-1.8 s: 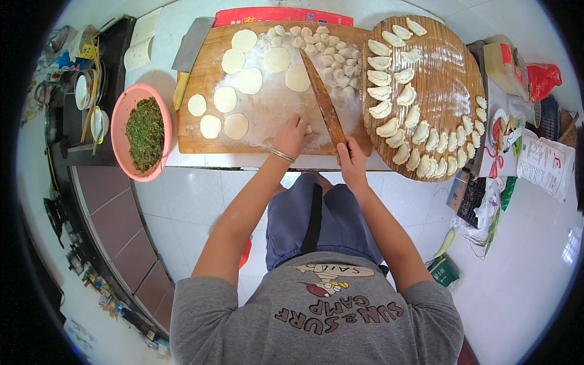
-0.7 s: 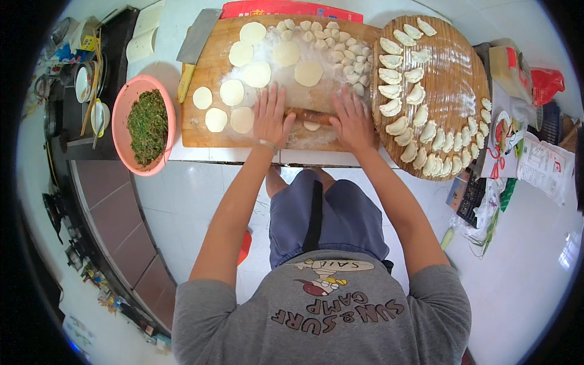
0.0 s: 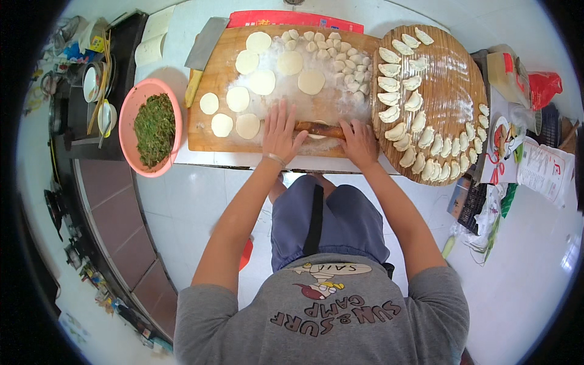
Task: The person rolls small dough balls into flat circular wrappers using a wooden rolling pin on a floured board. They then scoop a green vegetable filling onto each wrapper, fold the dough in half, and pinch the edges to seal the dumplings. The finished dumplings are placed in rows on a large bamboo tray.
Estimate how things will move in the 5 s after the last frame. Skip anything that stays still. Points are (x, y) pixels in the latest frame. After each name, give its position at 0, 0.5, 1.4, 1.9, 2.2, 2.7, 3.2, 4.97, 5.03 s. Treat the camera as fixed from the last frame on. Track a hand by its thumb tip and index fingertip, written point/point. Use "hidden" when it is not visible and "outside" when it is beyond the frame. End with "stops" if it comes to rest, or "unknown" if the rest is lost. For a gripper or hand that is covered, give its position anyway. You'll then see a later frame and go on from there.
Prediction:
wooden rolling pin: (318, 129) (330, 106) (319, 124) (317, 120) (320, 125) (315, 129) (323, 111) (316, 134) (313, 134)
dough dumpling wrapper: (317, 135) (333, 137) (321, 126) (323, 126) (328, 130) (333, 139) (322, 122) stops
left hand: (307, 138)/(296, 111) (327, 140)/(325, 128) (302, 124)/(293, 97) (312, 130)/(305, 103) (325, 130)/(322, 121) (327, 139)/(332, 132) (293, 119)/(290, 104) (289, 131)/(278, 115) (291, 135)/(280, 116)
right hand: (340, 143)/(342, 125) (350, 137)/(350, 134) (339, 122)/(343, 99) (343, 138)/(348, 122) (344, 144)/(350, 133) (341, 148)/(345, 142) (348, 141)/(355, 133) (343, 149)/(344, 135) (340, 146)/(340, 131)

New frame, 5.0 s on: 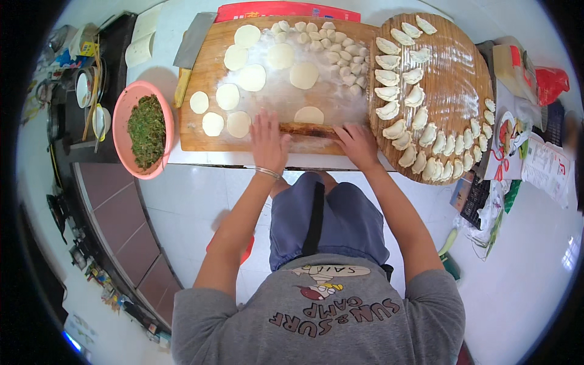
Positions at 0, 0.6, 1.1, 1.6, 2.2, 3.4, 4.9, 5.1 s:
wooden rolling pin: (308, 130) (309, 128) (313, 105) (315, 101) (323, 107) (314, 115) (300, 125) (300, 125)
dough dumpling wrapper: (308, 118) (306, 124) (312, 111) (313, 128) (282, 128) (274, 130) (156, 195) (157, 193)
left hand: (285, 131)/(273, 111) (293, 137)/(279, 114) (311, 112)/(313, 97) (304, 131)/(303, 130) (282, 132)/(273, 115) (269, 130)/(267, 122) (147, 195)/(153, 185) (148, 194)/(154, 182)
right hand: (337, 142)/(337, 126) (330, 128)/(332, 105) (335, 124)/(340, 107) (342, 134)/(341, 132) (348, 140)/(346, 139) (332, 136)/(344, 117) (161, 155)/(156, 151) (162, 162)/(159, 158)

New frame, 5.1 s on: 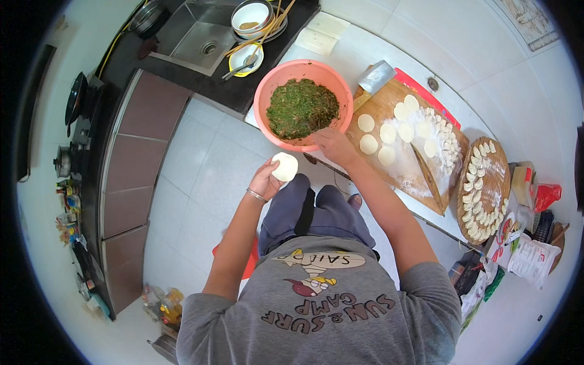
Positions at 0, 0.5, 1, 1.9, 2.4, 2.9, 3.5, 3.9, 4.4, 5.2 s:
dough dumpling wrapper: (285, 167) (279, 157) (298, 138) (295, 132) (293, 131) (278, 133) (269, 147) (274, 141) (291, 131) (292, 127)
metal spoon: (310, 138) (317, 132) (332, 125) (336, 128) (340, 128) (335, 127) (318, 136) (329, 123) (314, 139) (330, 133)
left hand: (276, 161)/(284, 156) (268, 151)/(276, 146) (275, 126)/(295, 122) (277, 116)/(297, 114) (276, 116)/(293, 116) (258, 120)/(279, 120) (251, 136)/(271, 137) (256, 128)/(276, 129) (271, 116)/(291, 115) (274, 116)/(291, 112)
right hand: (317, 144)/(315, 140) (329, 123)/(324, 128) (351, 127)/(342, 125) (359, 135)/(349, 132) (359, 127)/(350, 127) (341, 132)/(337, 127) (321, 136)/(318, 136) (346, 119)/(339, 120) (337, 156)/(328, 147) (342, 144)/(335, 133)

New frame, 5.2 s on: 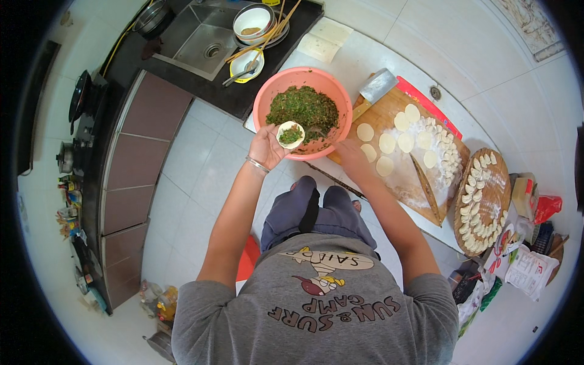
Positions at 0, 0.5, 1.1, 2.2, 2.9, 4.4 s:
dough dumpling wrapper: (290, 135) (319, 133) (271, 144) (264, 145) (291, 134) (288, 124)
metal spoon: (328, 141) (330, 150) (315, 143) (321, 135) (326, 132) (332, 127)
left hand: (273, 123)/(290, 120) (301, 121)/(321, 116) (263, 138)/(273, 134) (260, 139)/(267, 137) (281, 121)/(291, 121) (276, 112)/(290, 109)
right hand: (340, 153)/(334, 142) (337, 160)/(330, 149) (314, 146)/(313, 142) (328, 133)/(324, 134) (339, 144)/(334, 134) (349, 140)/(344, 134)

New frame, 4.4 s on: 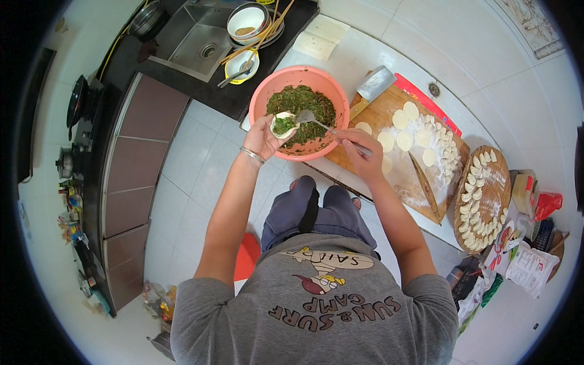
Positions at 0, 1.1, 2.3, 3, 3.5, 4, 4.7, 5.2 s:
dough dumpling wrapper: (284, 125) (303, 127) (382, 160) (378, 165) (395, 165) (402, 174) (408, 180) (410, 182)
metal spoon: (328, 129) (319, 153) stops
left hand: (272, 114)/(286, 110) (291, 116)/(306, 111) (379, 148)/(387, 146) (377, 144)/(388, 151) (381, 144)/(398, 151) (394, 156)/(407, 162) (401, 161)/(412, 168) (402, 163)/(413, 170)
right hand: (346, 142)/(340, 136) (339, 153)/(339, 135) (389, 177)/(396, 173) (393, 169)/(397, 167) (418, 177)/(425, 168) (415, 182)/(422, 179) (422, 186)/(427, 183) (423, 191)/(428, 189)

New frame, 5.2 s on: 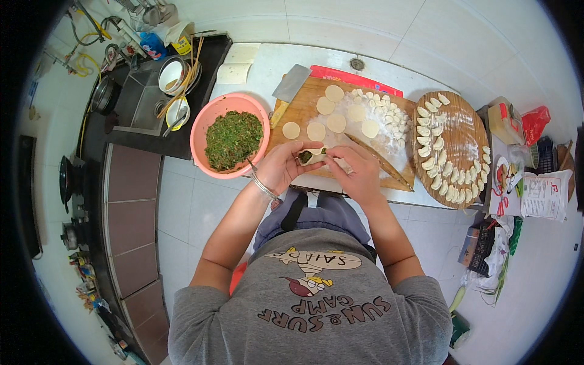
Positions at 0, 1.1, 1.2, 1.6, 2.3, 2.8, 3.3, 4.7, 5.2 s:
dough dumpling wrapper: (313, 156) (320, 161) (321, 162) (324, 163) (334, 152) (337, 153) (339, 157) (340, 165) (340, 166)
left hand: (298, 141)/(318, 144) (312, 145)/(329, 151) (314, 147)/(330, 152) (319, 147)/(335, 154) (309, 133)/(338, 139) (320, 137)/(347, 140) (328, 142)/(349, 141) (331, 147)/(352, 148) (328, 150)/(350, 150)
right hand: (329, 159)/(333, 155) (339, 164)/(341, 159) (340, 163)/(341, 158) (342, 164)/(344, 158) (351, 159)/(352, 151) (346, 161)/(348, 153) (349, 159)/(348, 147) (348, 163)/(351, 160) (347, 164)/(348, 160)

